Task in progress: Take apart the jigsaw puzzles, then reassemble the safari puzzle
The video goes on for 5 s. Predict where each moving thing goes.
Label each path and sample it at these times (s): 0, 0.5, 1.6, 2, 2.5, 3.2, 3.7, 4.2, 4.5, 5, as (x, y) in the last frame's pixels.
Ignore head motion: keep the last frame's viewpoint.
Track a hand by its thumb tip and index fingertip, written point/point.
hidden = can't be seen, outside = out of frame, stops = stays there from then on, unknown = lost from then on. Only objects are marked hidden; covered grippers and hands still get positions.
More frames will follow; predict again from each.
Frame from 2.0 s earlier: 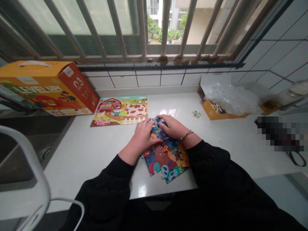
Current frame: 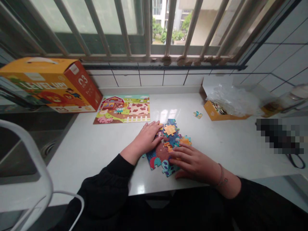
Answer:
colorful jigsaw puzzle pieces: (167, 146) (166, 144) (166, 139) (167, 136) (167, 137) (167, 138) (167, 138) (166, 139) stops
left hand: (161, 137)/(163, 126) (160, 132)/(164, 125) (160, 151)/(163, 132) (163, 142)/(160, 124) (164, 135)/(162, 134) (164, 137)/(160, 134) (164, 137)/(161, 134) (164, 137)/(162, 134) stops
right hand: (175, 174)/(168, 162) (180, 165)/(170, 164) (169, 149)/(168, 146) (171, 122)/(175, 119) (169, 129)/(168, 131) (169, 130)/(168, 131) (171, 130)/(170, 130) (169, 134)/(167, 133) (166, 140)/(166, 140) (165, 140)/(166, 143)

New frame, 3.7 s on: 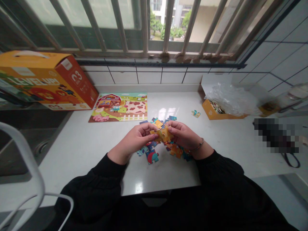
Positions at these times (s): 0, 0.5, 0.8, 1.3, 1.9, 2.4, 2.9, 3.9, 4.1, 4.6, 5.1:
colorful jigsaw puzzle pieces: (164, 137) (163, 138) (163, 140) (162, 140) (166, 139) (165, 139) (170, 137) (169, 137) (168, 136) (169, 139) (169, 139)
left hand: (160, 136)/(157, 134) (160, 136)/(158, 133) (161, 137)/(160, 133) (160, 136)/(158, 131) (154, 141)/(157, 135) (153, 148)/(153, 133) (154, 143)/(151, 127) (156, 133)/(155, 123) (157, 136)/(157, 124) (159, 139)/(159, 126) (161, 140)/(163, 129)
right hand: (168, 129)/(167, 130) (166, 133)/(164, 132) (162, 139)/(163, 140) (162, 139)/(163, 142) (175, 122)/(174, 122) (169, 124)/(171, 117) (177, 121)/(180, 117) (168, 128)/(174, 119) (168, 127)/(176, 116) (167, 126)/(171, 118) (168, 124)/(171, 117)

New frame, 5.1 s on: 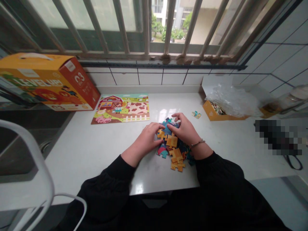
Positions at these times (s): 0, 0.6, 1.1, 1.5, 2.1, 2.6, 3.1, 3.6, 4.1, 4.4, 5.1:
colorful jigsaw puzzle pieces: (170, 140) (167, 136) (167, 134) (165, 125) (163, 129) (163, 131) (164, 131) stops
left hand: (161, 141)/(164, 130) (162, 142)/(162, 126) (163, 142)/(166, 124) (166, 134)/(160, 120) (160, 137)/(163, 121) (161, 137)/(164, 123) (161, 135)/(162, 125) (162, 137)/(161, 123) (164, 135)/(160, 115) (162, 136)/(161, 122) (160, 135)/(161, 122)
right hand: (168, 125)/(172, 117) (163, 137)/(165, 122) (164, 137)/(164, 120) (164, 126)/(168, 118) (162, 136)/(161, 122) (163, 136)/(161, 126) (164, 133)/(164, 130) (164, 126)/(160, 123) (162, 129)/(157, 123) (166, 132)/(161, 127) (167, 128)/(166, 126)

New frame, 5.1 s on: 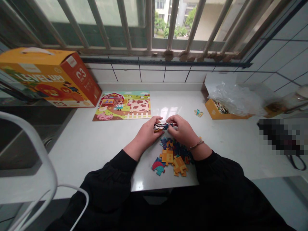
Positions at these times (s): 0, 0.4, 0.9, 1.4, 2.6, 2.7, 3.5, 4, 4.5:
colorful jigsaw puzzle pieces: (165, 126) (166, 126) (162, 130) (168, 139) (161, 124) stops
left hand: (162, 132)/(163, 120) (162, 132)/(163, 122) (164, 135)/(165, 120) (164, 135)/(164, 129) (156, 124)/(154, 120) (157, 125)/(155, 120) (161, 130)/(157, 118) (159, 127)/(153, 114) (160, 128)/(158, 116)
right hand: (169, 126)/(168, 123) (171, 126)/(170, 123) (163, 129)/(160, 128) (189, 140)/(193, 131) (160, 128)/(168, 119) (161, 128)/(169, 119) (158, 136)/(161, 113) (169, 133)/(164, 121) (162, 130)/(163, 119)

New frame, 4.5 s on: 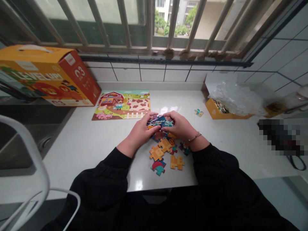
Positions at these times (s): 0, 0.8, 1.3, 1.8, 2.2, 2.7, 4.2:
colorful jigsaw puzzle pieces: (160, 123) (159, 125) (172, 123) (171, 122) (170, 122) (169, 121) (173, 118)
left hand: (159, 128)/(158, 116) (165, 124)/(159, 115) (164, 145)/(159, 132) (162, 143)/(155, 135) (157, 139)/(153, 130) (154, 145)/(151, 133) (166, 129)/(162, 134)
right hand: (162, 129)/(162, 118) (156, 134)/(155, 119) (170, 113)/(178, 108) (172, 112)/(177, 105) (168, 116)/(172, 109) (167, 117)/(172, 110) (174, 106)/(175, 107)

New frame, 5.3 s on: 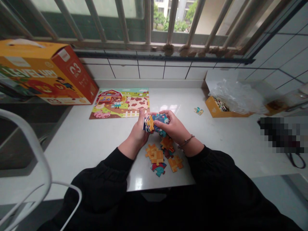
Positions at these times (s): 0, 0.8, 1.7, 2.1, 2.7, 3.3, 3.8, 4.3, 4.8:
left hand: (144, 107)/(156, 115) (157, 112)/(158, 119) (159, 128)/(154, 121) (160, 127)/(154, 119) (159, 124)/(152, 118) (159, 124)/(151, 118) (158, 123)/(151, 115) (158, 123)/(151, 116) (153, 117)/(154, 118)
right hand: (153, 123)/(158, 115) (155, 117)/(161, 114) (165, 144)/(162, 136) (159, 148)/(155, 138) (155, 145)/(157, 142) (157, 175)/(145, 150) (146, 169)/(140, 149) (148, 157)/(152, 145) (158, 130)/(165, 123)

